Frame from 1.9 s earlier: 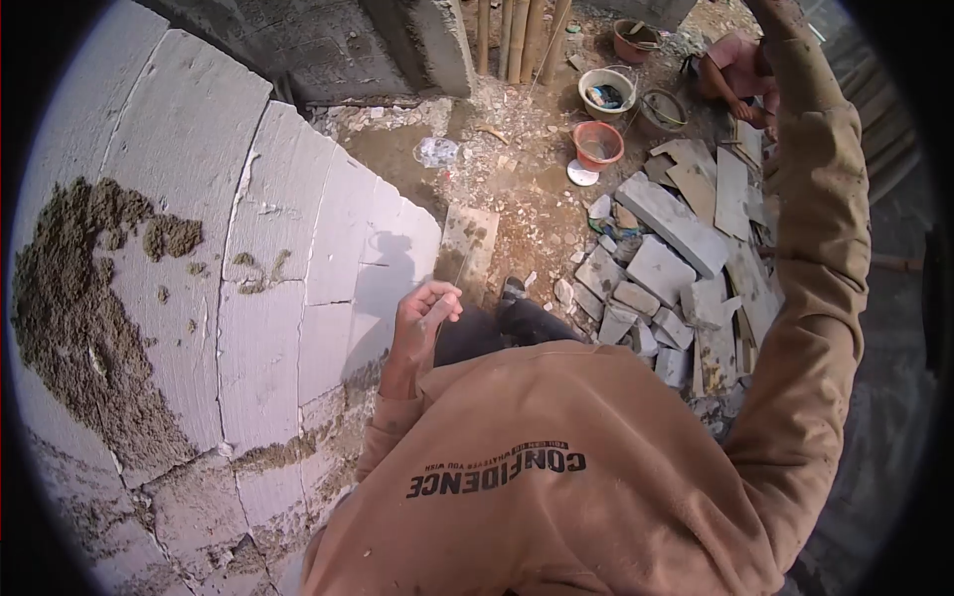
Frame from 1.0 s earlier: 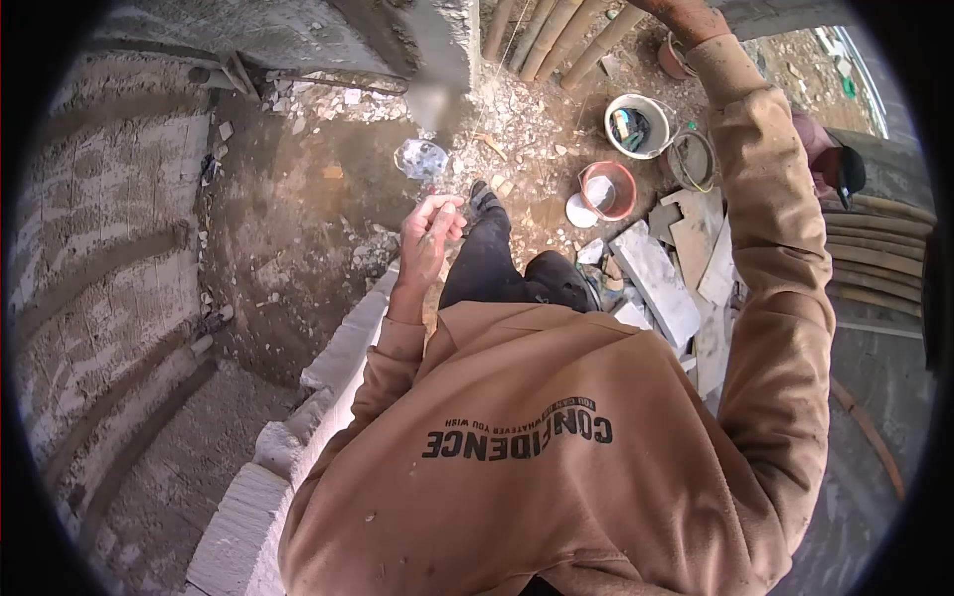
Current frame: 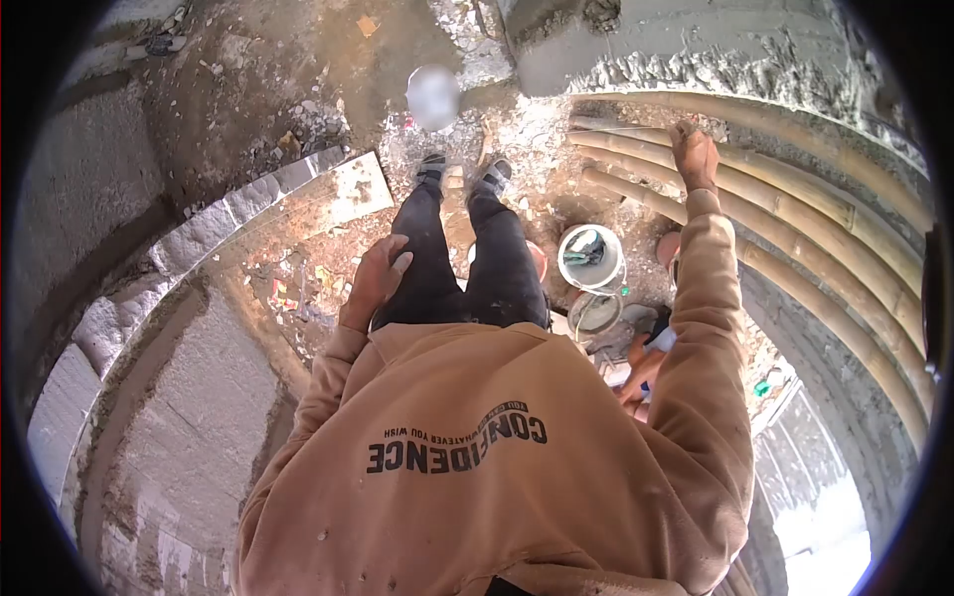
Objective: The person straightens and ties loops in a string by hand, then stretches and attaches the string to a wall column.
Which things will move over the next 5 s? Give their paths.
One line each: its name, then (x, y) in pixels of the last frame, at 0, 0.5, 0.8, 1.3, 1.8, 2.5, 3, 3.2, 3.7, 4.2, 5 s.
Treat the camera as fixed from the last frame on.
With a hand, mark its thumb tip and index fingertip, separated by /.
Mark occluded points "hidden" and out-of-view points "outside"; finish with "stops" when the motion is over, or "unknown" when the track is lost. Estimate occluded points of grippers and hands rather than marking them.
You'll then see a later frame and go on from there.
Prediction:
thin white string: (623, 125) (569, 114) (549, 128) (520, 113) (519, 107) (510, 109) (504, 109) (506, 111) (507, 111) (506, 107) hidden
left hand: (409, 255)/(405, 240) (501, 138)/(503, 123) (506, 119)/(507, 120) (508, 109)/(507, 111) (483, 134)/(488, 121) (454, 140)/(457, 134) (464, 130)/(467, 121) (467, 130)/(470, 120) (469, 126)/(471, 117) (469, 125)/(471, 116) (461, 126)/(459, 123)
right hand: (672, 128)/(679, 130) (635, 108)/(644, 114) (594, 141)/(595, 134) (529, 119)/(528, 115) (542, 104)/(548, 103) (549, 100)/(555, 100) (548, 101)/(552, 102) (552, 103)/(556, 105) (551, 101)/(556, 103) (551, 100)/(555, 102) (561, 98)/(563, 100)

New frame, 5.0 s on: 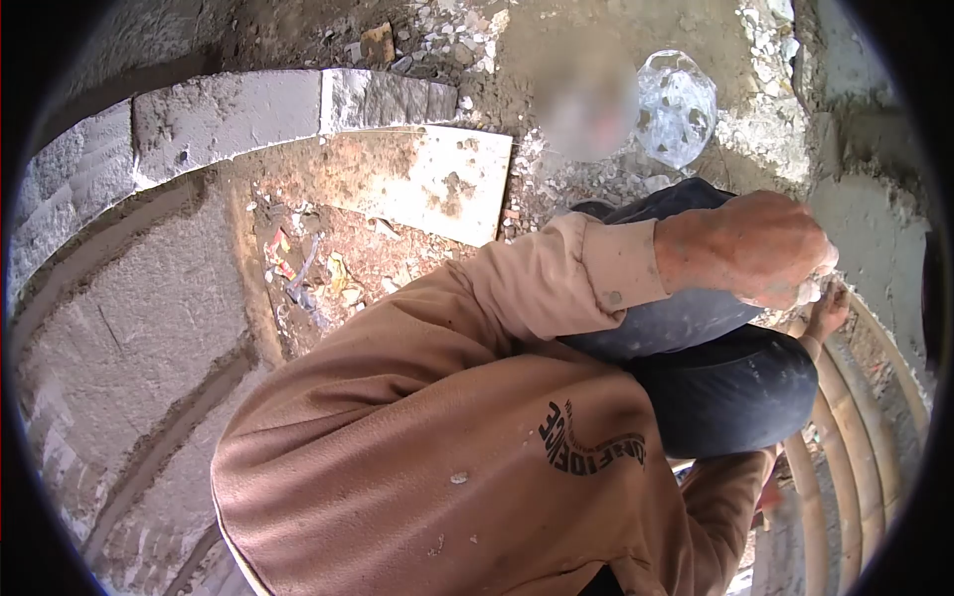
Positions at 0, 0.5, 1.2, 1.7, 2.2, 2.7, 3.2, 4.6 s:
thin white string: hidden hidden (768, 237) (771, 240) (771, 235) (780, 240) (791, 245) (794, 250)
left hand: (795, 286)/(791, 266) (797, 276)/(799, 260) (703, 184)/(701, 185) (691, 196)/(687, 205) (699, 193)/(693, 198) (712, 198)/(705, 201) (728, 201)/(719, 204) (734, 207)/(725, 208)
right hand: (834, 278)/(832, 280) (832, 282)/(833, 283) (824, 282)/(823, 285) (821, 278)/(824, 281) (815, 268)/(811, 267) (829, 285)/(822, 279) (837, 298)/(834, 289) (846, 302)/(842, 295)

